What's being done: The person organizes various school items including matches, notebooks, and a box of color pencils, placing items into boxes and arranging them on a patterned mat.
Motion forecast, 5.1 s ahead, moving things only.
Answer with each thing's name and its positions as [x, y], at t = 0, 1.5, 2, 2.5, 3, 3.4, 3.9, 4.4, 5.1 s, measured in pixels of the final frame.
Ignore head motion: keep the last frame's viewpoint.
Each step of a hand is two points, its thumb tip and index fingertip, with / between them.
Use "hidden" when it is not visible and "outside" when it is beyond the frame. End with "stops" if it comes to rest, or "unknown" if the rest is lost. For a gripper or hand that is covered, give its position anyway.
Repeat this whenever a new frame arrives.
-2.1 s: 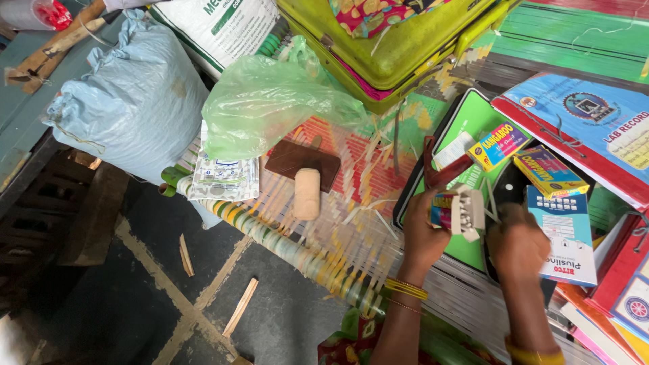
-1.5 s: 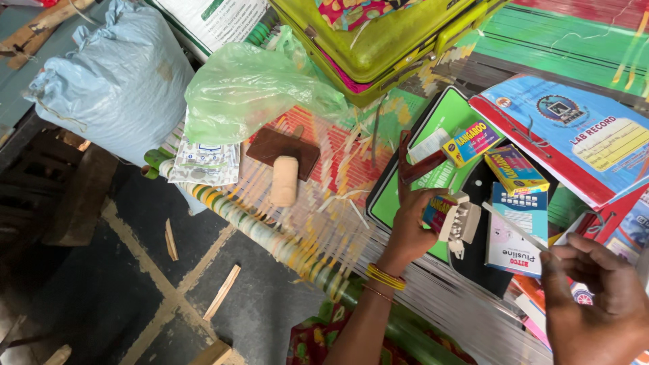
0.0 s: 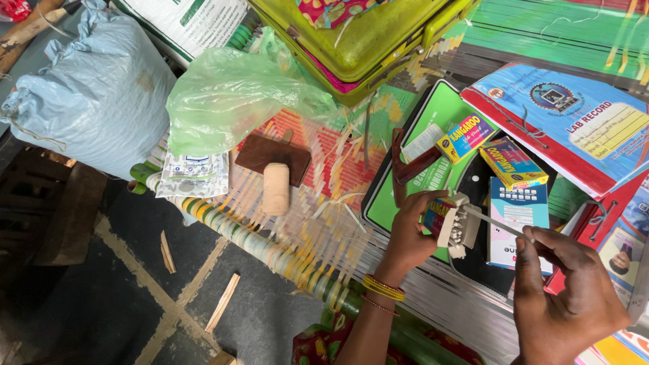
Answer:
Kangaroo slate pencil box: [447, 221] [420, 210] [431, 214] [426, 212] [435, 221] [443, 229] [441, 227] [403, 203] [406, 205]
white slate pencil: hidden [463, 217] [463, 225] [484, 203] [482, 225] [479, 228] hidden hidden hidden
left hand: [449, 235]/[448, 192] [429, 219]/[419, 182] [434, 224]/[427, 186] [423, 224]/[419, 185] [436, 229]/[431, 191] [443, 234]/[442, 196] [441, 236]/[443, 199] [401, 213]/[392, 179] [404, 213]/[394, 178]
right hand: [525, 244]/[535, 242] [478, 241]/[484, 244] [463, 233]/[476, 232] [498, 232]/[502, 231] [524, 249]/[527, 249] [502, 243]/[508, 237] [468, 230]/[475, 228] [441, 223]/[445, 210] [462, 219]/[465, 213]

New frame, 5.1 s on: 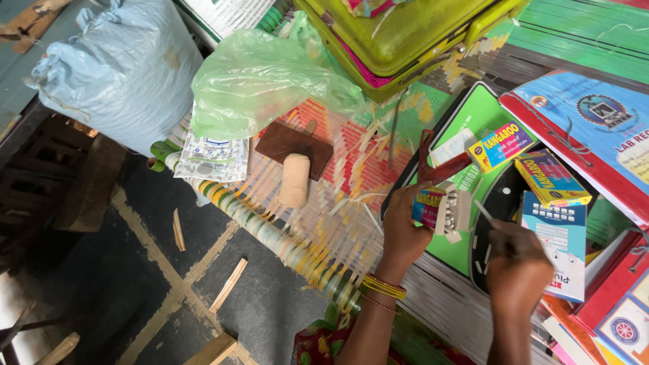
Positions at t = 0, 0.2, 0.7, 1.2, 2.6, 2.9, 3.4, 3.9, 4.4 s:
Kangaroo slate pencil box: [437, 211] [446, 215] [457, 226] [458, 225] [434, 205] [435, 206] [440, 207] [437, 208] [452, 220]
white slate pencil: [485, 213] [529, 227] [500, 234] hidden hidden hidden hidden hidden hidden
white slate pencil: [475, 191] [475, 191] [475, 191] [475, 191] [475, 191] [475, 191] [480, 204] [486, 218] [502, 228]
left hand: [433, 219]/[428, 182] [439, 227]/[440, 186] [452, 238]/[457, 196] [456, 237]/[458, 196] [435, 227]/[426, 182] [438, 220]/[427, 181] [445, 218]/[430, 181] [437, 218]/[428, 182] [452, 227]/[447, 189]
right hand: [496, 230]/[500, 225] [548, 247]/[553, 246] [526, 255]/[531, 256] [512, 243]/[524, 232] [435, 239]/[460, 217] [434, 239]/[459, 216] [449, 237]/[463, 222] [512, 229]/[510, 227] [539, 264]/[545, 262]

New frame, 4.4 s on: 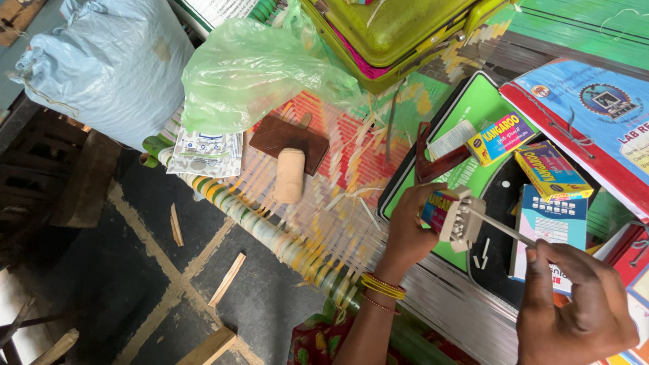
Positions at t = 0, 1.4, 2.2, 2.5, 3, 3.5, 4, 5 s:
Kangaroo slate pencil box: [449, 216] [431, 197] [487, 236] [494, 245] [487, 240] [469, 214] [461, 213] [491, 240]
short slate pencil piece: [486, 247] [486, 247] [572, 239] [524, 231] hidden hidden hidden hidden
left hand: [449, 223]/[444, 184] [438, 209]/[421, 174] [487, 258]/[488, 213] [490, 268]/[497, 221] [497, 264]/[495, 218] [479, 236]/[466, 192] [468, 231]/[454, 189] [490, 262]/[494, 215]
right hand: [539, 262]/[545, 260] [498, 256]/[506, 262] [567, 248]/[598, 234] [540, 244]/[542, 235] [519, 237]/[528, 230] [505, 259]/[513, 257] [481, 257]/[493, 257] [526, 244]/[532, 245]

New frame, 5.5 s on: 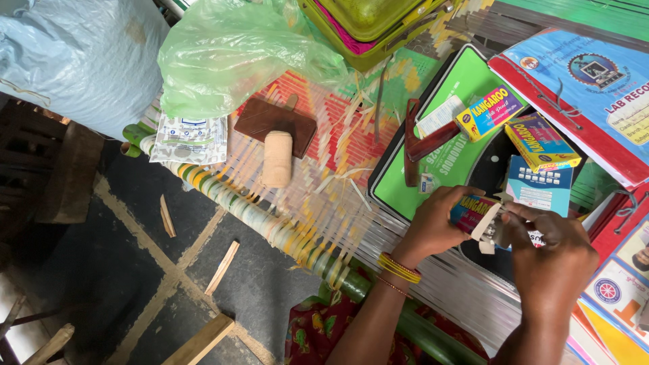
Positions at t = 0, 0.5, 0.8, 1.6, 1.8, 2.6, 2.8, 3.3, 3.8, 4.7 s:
Kangaroo slate pencil box: [477, 217] [468, 213] [450, 188] [405, 170] [413, 173] [432, 187] [440, 196] [404, 170] [414, 175] [397, 168]
left hand: [476, 235]/[479, 192] [472, 232]/[472, 188] [459, 213]/[445, 169] [414, 186]/[390, 153] [422, 187]/[401, 154] [430, 200]/[419, 165] [443, 209]/[436, 171] [417, 181]/[393, 148] [421, 183]/[402, 149] [410, 179]/[386, 145]
right hand: [512, 217]/[515, 216] [492, 207]/[503, 201] [518, 203]/[522, 195] [457, 211]/[462, 214] [458, 214]/[464, 214] [492, 204]/[494, 203] [475, 202]/[478, 199] [456, 186]/[453, 180] [422, 182]/[434, 167] [419, 179]/[429, 168]

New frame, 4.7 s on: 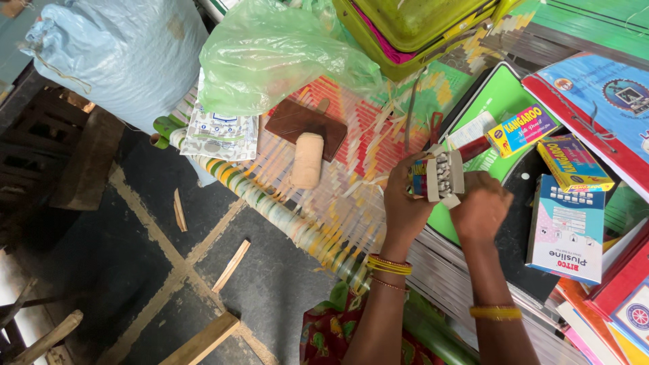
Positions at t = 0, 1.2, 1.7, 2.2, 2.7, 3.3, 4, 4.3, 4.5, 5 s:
Kangaroo slate pencil box: [434, 177] [541, 252] [578, 270] [571, 271] [571, 274] [570, 278] [561, 268] [561, 265] [561, 263] [551, 254]
left hand: [446, 189]/[424, 154] [549, 270]/[542, 225] [590, 301]/[580, 251] [586, 295]/[594, 271] [590, 286]/[584, 273] [584, 279]/[595, 271] [574, 289]/[578, 274] [570, 280]/[572, 274] [573, 283]/[578, 269] [550, 251]/[556, 242]
right hand: [450, 190]/[461, 180] [545, 283]/[570, 274] [593, 292]/[630, 287] [591, 293]/[613, 284] [600, 290]/[602, 292] [592, 287]/[606, 282] [582, 288]/[597, 274] [588, 287]/[598, 272] [590, 285]/[599, 270] [585, 284]/[614, 267]

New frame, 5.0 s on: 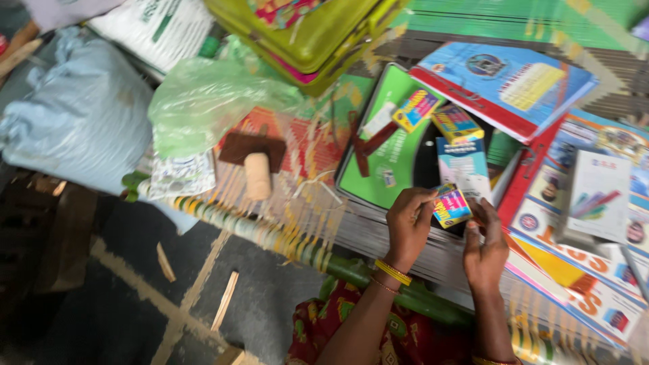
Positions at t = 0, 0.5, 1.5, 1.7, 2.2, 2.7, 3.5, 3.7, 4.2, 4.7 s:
Kangaroo slate pencil box: [450, 206] [418, 205] [305, 184] [303, 186] [314, 176] [314, 176] [314, 176] [314, 176] [318, 171] [313, 175]
white slate pencil, medium length: [331, 193] [331, 193] [331, 193] [331, 193] [331, 193] [327, 190] [414, 213] [417, 226] stops
left hand: [433, 201]/[434, 193] [398, 191]/[398, 184] [289, 198]/[285, 200] [289, 198]/[284, 201] [306, 195]/[295, 196] [342, 196]/[327, 198] [403, 218]/[406, 215] [407, 223]/[412, 222] [318, 191]/[286, 172] [312, 187]/[289, 170]
right hand: [472, 221]/[485, 201] [418, 238]/[438, 208] [417, 232]/[430, 217] [419, 231]/[429, 218] [417, 230]/[425, 223] [413, 232]/[418, 227] [435, 219]/[427, 210] [432, 221]/[430, 218] [434, 226]/[433, 219] [433, 229]/[430, 220]

